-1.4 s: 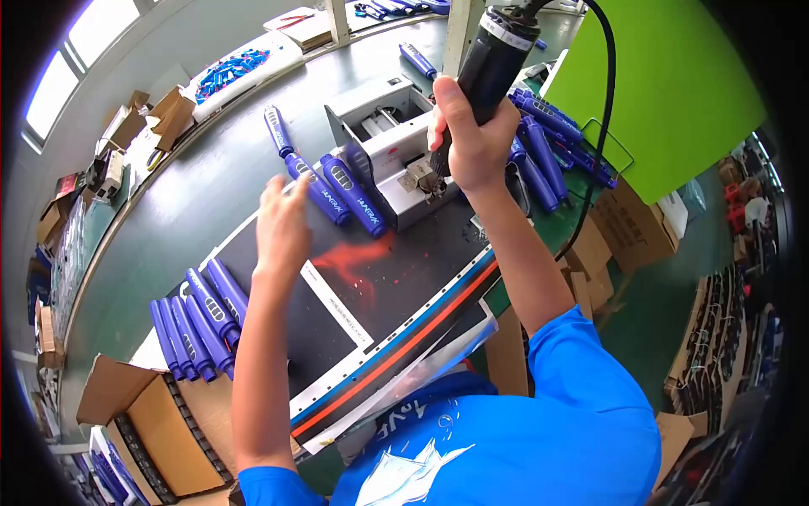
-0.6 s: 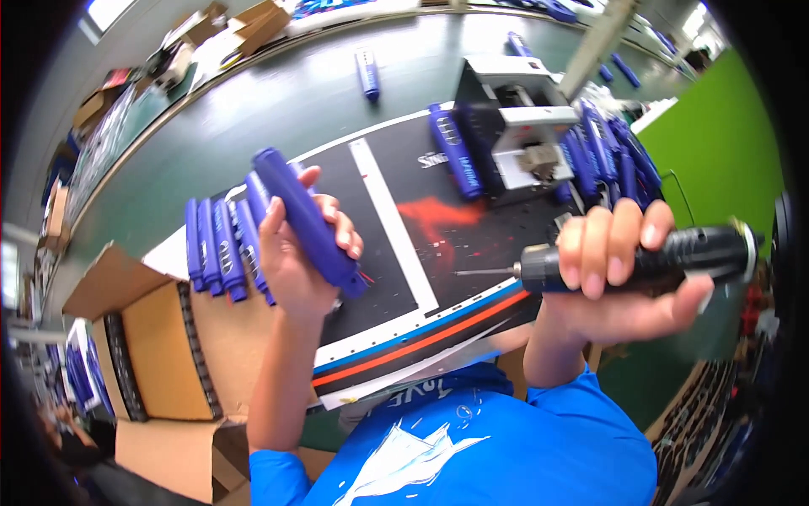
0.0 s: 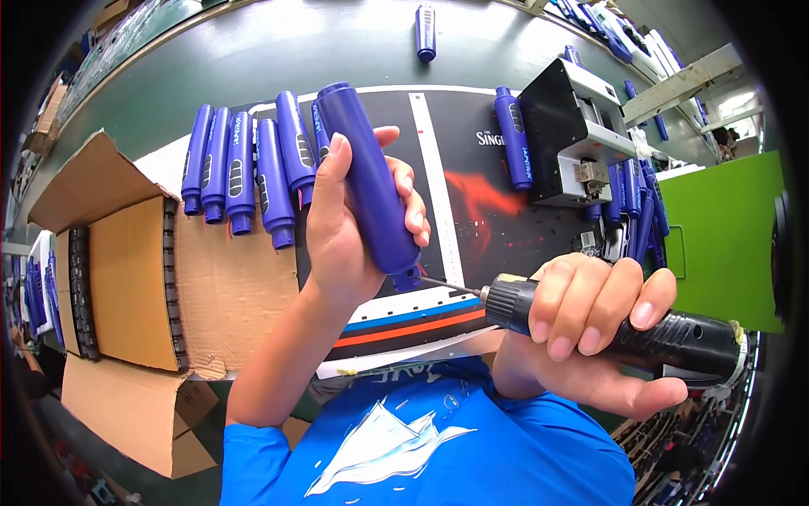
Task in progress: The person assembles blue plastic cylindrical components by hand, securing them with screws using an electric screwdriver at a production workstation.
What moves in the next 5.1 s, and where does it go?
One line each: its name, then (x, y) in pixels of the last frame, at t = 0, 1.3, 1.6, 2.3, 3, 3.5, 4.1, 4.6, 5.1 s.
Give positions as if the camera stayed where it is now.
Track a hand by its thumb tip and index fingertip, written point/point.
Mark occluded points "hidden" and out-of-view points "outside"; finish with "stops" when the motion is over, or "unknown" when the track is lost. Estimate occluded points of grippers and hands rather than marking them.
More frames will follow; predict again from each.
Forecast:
black electric screwdriver: (613, 329) (701, 184) (663, 169) (693, 189) (640, 323) (620, 318) (589, 330) (657, 310) (699, 251)
blue plastic cylinder: (370, 183) (354, 174) (354, 176) (366, 183) (378, 190) (377, 190) (377, 190) (440, 163) (344, 159)
left hand: (321, 139)/(394, 134) (299, 138)/(354, 127) (299, 142)/(353, 128) unknown
right hand: (672, 414)/(646, 315) (705, 159)/(682, 165) (643, 143)/(628, 163) (689, 160)/(667, 170) (703, 389)/(675, 309) (684, 409)/(656, 301) (626, 425)/(603, 313) (677, 363)/(658, 294) (713, 262)/(695, 228)

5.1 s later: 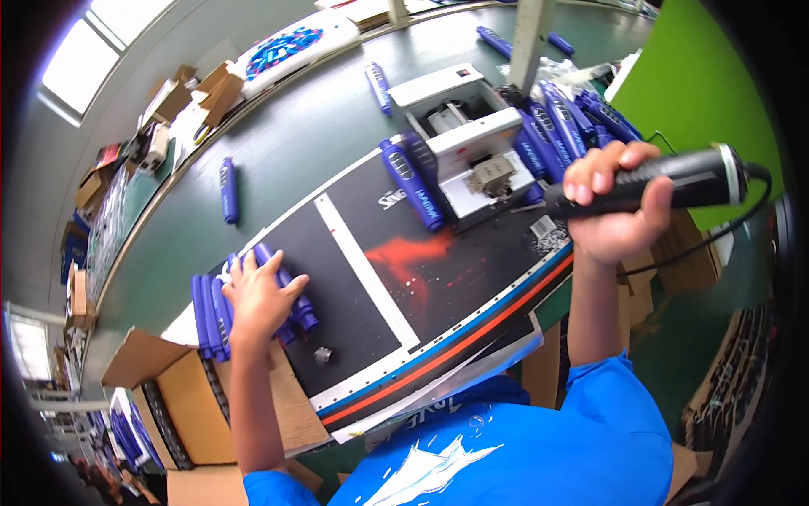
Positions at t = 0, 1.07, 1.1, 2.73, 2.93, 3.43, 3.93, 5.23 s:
black electric screwdriver: (645, 185) (624, 255) (617, 266) (437, 387) (441, 382) (638, 185) (593, 138) (422, 386)
blue plastic cylinder: (229, 190) (269, 294) (278, 308) (273, 337) (273, 337) (275, 331) (279, 332) (257, 348)
left hand: (300, 278)/(273, 252) (197, 289)/(221, 247) (209, 293)/(234, 252) (244, 303)/(280, 278) (245, 303)/(281, 277) (240, 305)/(271, 280) (239, 307)/(266, 280) (243, 307)/(276, 282)
right hand: (671, 187)/(626, 157) (698, 264)/(629, 231) (699, 278)/(625, 242) (510, 489)/(432, 388) (516, 485)/(439, 386) (677, 169)/(625, 152) (573, 114)/(553, 132) (504, 495)/(410, 382)

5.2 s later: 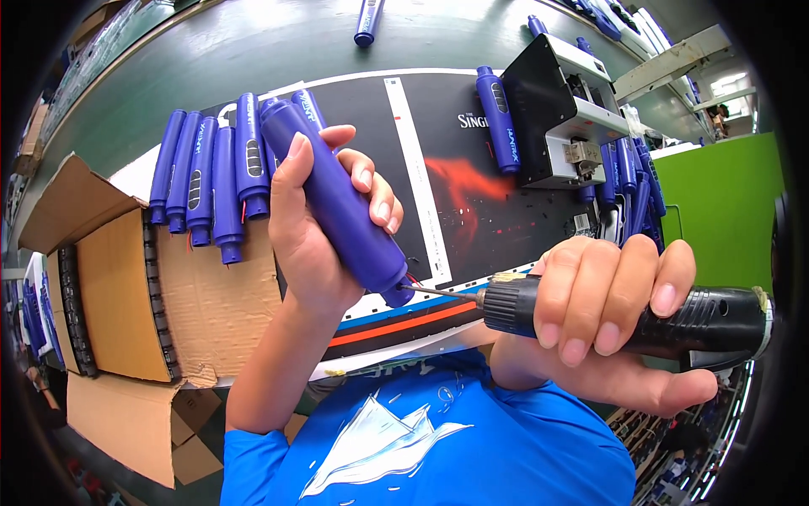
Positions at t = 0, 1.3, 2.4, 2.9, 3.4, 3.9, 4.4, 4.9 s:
black electric screwdriver: (626, 318) (696, 173) (695, 284) (629, 331) (623, 346) (581, 345) (634, 350) (703, 184)
blue plastic cylinder: (336, 202) (358, 145) (357, 163) stops
blue plastic cylinder: (368, 19) (368, 19) (300, 51) (345, 196) (356, 177) (357, 177) (402, 185) (381, 172)
left hand: (283, 142)/(351, 131) (360, 159)/(342, 113) (214, 14)/outside (282, 129)/(358, 92) (359, 118)/(364, 111) (372, 127)/(367, 127) (399, 168)/(339, 103) (384, 154)/(370, 127)
right hand: (699, 410)/(672, 302) (691, 147)/(667, 153) (721, 324)/(707, 273) (683, 405)/(666, 317) (672, 431)/(668, 335) (614, 449)/(607, 335) (639, 423)/(635, 330) (697, 154)/(675, 155)

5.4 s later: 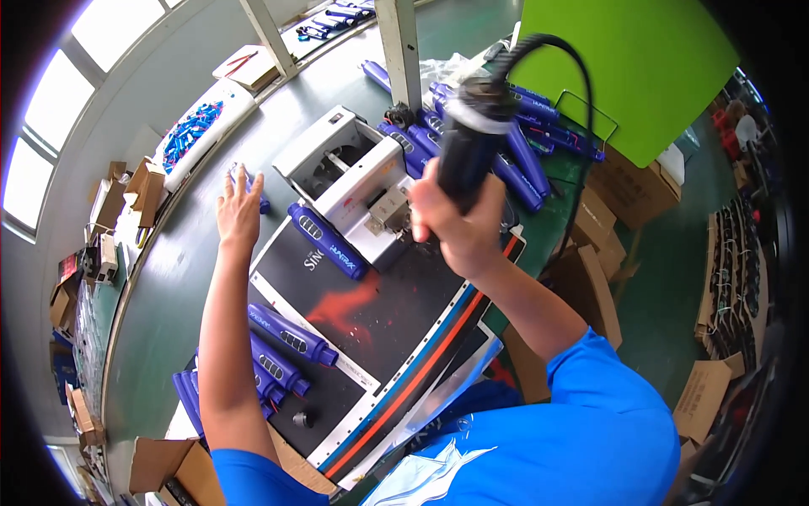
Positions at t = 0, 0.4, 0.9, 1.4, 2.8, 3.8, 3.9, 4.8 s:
black electric screwdriver: (465, 162) (429, 98) (491, 173) (449, 366) (431, 444) (431, 132) (468, 144) (367, 433)
blue plastic cylinder: (252, 190) (236, 211) (186, 348) (222, 420) (271, 390) (295, 310) stops
blue plastic cylinder: (327, 240) (327, 240) (327, 240) (327, 240) (327, 240) (329, 248) (328, 257) (234, 402)
left hand: (246, 204)/(252, 180) (233, 225)/(233, 203) (180, 339)/(159, 301) (212, 379)/(226, 337) (248, 376)/(247, 335) (316, 250)/(326, 228) (312, 262)/(324, 236) (211, 380)/(229, 355)
right hand: (412, 183)/(421, 189) (375, 122)/(386, 130) (455, 177)/(447, 188) (588, 390)/(446, 356) (495, 503)/(422, 435) (376, 156)/(390, 162) (414, 157)/(420, 169) outside/(353, 432)

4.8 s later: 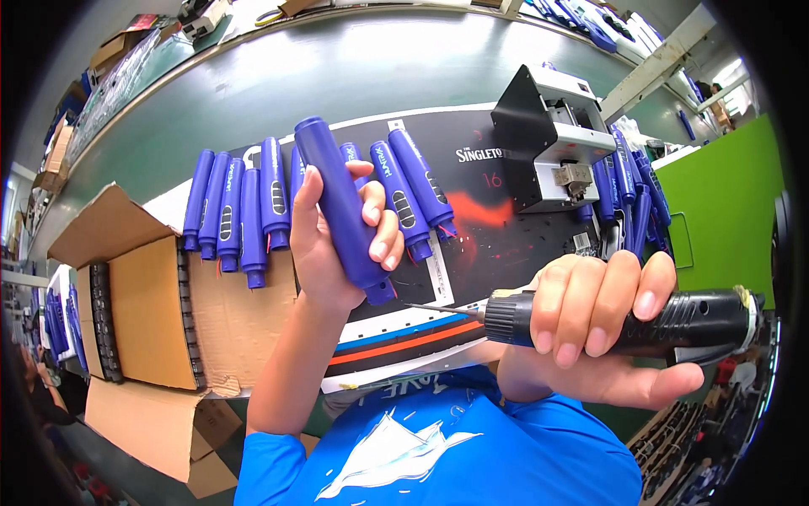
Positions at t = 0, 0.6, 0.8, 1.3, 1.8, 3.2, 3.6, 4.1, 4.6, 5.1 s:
black electric screwdriver: (619, 320) (581, 331) (585, 354) (692, 233) (663, 154) (667, 352) (665, 315) (619, 322) (596, 339) (594, 347)
blue plastic cylinder: (344, 210) (355, 217) (364, 218) (442, 182) (422, 178) hidden hidden (437, 175) stops
blue plastic cylinder: hidden hidden hidden hidden hidden (650, 191) (408, 213) (362, 237) (375, 241) (368, 250)
left hand: (301, 171)/(368, 159) (312, 182)/(384, 173) (322, 185)/(390, 178) (463, 185)/(452, 139) (436, 181)/(423, 159) (652, 154)/(640, 101) (387, 150)/(423, 133) (301, 160)/(375, 138) (304, 163)/(389, 142) (306, 170)/(382, 152)
right hand: (695, 394)/(653, 303) (642, 407)/(599, 313) (613, 433)/(587, 334) (705, 227)/(677, 206) (638, 137)/(633, 140) (685, 371)/(675, 342) (701, 341)/(681, 304) (692, 370)/(657, 299) (654, 411)/(622, 322) (658, 413)/(620, 336)

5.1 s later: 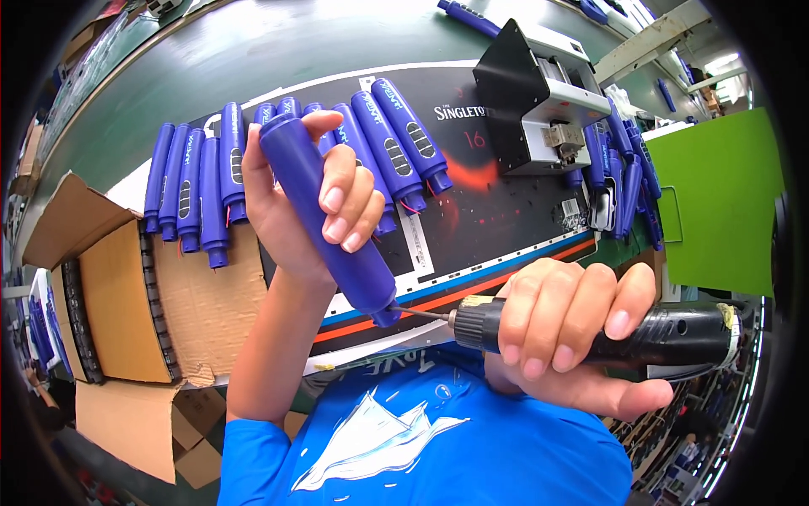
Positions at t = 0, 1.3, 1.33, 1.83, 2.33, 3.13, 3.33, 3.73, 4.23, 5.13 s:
black electric screwdriver: (597, 330) (586, 346) (583, 345) (612, 351) (695, 237) (636, 109) (653, 168) (703, 199) (674, 135) (608, 331)
blue plastic cylinder: (329, 219) (328, 213) (328, 214) (331, 232) (363, 204) hidden hidden hidden (473, 126) hidden
blue plastic cylinder: (469, 16) (469, 16) (469, 16) (469, 16) (469, 16) (469, 16) (469, 16) outside (512, 96) (320, 176)
left hand: (256, 133)/(340, 103) (253, 128)/(344, 96) (250, 129)/(343, 97) (276, 135)/(347, 109) (311, 126)/(357, 96) (419, 76)/(423, 44) (398, 19)/outside (359, 3)/outside (353, 105)/(373, 78) (282, 140)/(348, 128)
right hand: (665, 406)/(628, 319) (633, 445)/(613, 342) (629, 446)/(611, 345) (666, 425)/(650, 349) (730, 251)/(704, 213) (623, 98)/(608, 103) (636, 150)/(626, 155) (710, 192)/(681, 172) (650, 108)/(637, 116) (671, 421)/(650, 317)

